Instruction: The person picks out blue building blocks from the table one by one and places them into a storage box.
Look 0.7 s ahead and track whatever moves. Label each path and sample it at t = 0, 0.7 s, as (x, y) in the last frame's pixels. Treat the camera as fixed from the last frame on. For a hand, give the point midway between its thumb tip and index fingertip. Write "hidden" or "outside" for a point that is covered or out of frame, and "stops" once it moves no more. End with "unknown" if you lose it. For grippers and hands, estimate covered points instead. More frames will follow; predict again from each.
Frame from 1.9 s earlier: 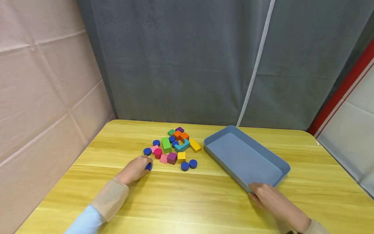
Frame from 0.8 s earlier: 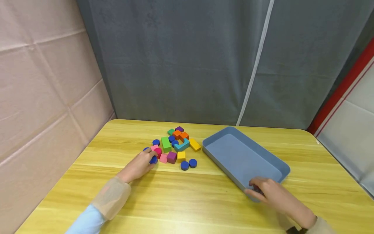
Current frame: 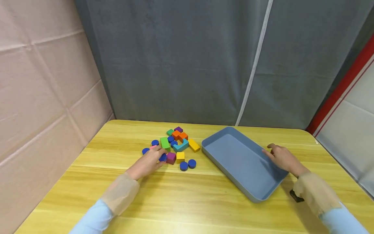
blue round block: (162, 157) (176, 155)
left hand: (166, 160) (178, 157)

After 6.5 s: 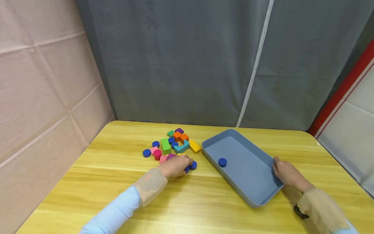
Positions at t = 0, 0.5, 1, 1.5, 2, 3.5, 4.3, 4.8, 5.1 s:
blue round block: (186, 169) (186, 171) (186, 172) (187, 167) (199, 160) (225, 155) (232, 162) (234, 166) (236, 168)
left hand: (188, 172) (187, 175) (186, 176) (189, 170) (202, 162) (229, 157) (236, 165) (238, 168) (238, 169)

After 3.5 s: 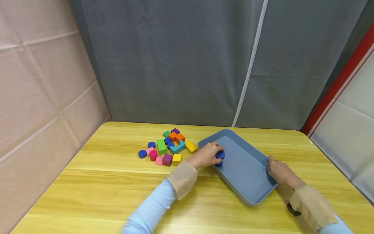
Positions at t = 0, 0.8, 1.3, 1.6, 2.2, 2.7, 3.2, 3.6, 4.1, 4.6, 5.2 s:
blue round block: (220, 155) (228, 161) (230, 165) (231, 167) (232, 170) stops
left hand: (224, 156) (231, 164) (233, 167) (233, 169) (234, 172) (235, 173) (233, 170) (226, 163) (215, 154) (201, 157) (193, 160)

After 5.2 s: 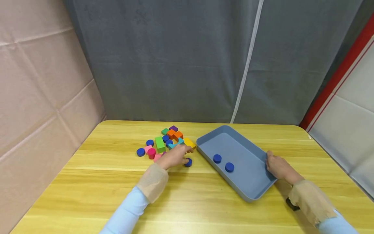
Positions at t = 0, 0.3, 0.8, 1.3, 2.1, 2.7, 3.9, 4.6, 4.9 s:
blue round block: (188, 162) (188, 162) (189, 162) (190, 163) (190, 165) (189, 164) (199, 149) (207, 147) (209, 146)
left hand: (191, 158) (191, 159) (191, 162) (191, 165) (189, 169) (189, 167) (203, 152) (210, 149) (212, 147)

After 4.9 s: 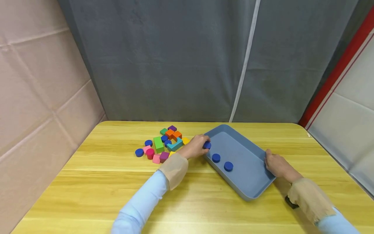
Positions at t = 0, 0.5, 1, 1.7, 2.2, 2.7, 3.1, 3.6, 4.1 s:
left hand: (211, 147) (214, 146) (216, 146) (213, 151) (212, 151) (214, 151) (210, 148) (205, 146) (193, 143)

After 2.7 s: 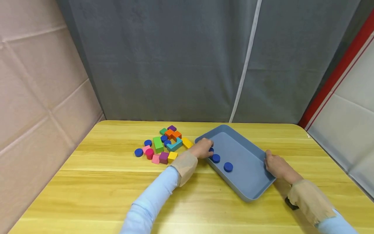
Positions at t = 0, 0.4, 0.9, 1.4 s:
left hand: (214, 151) (210, 149) (205, 146) (193, 143)

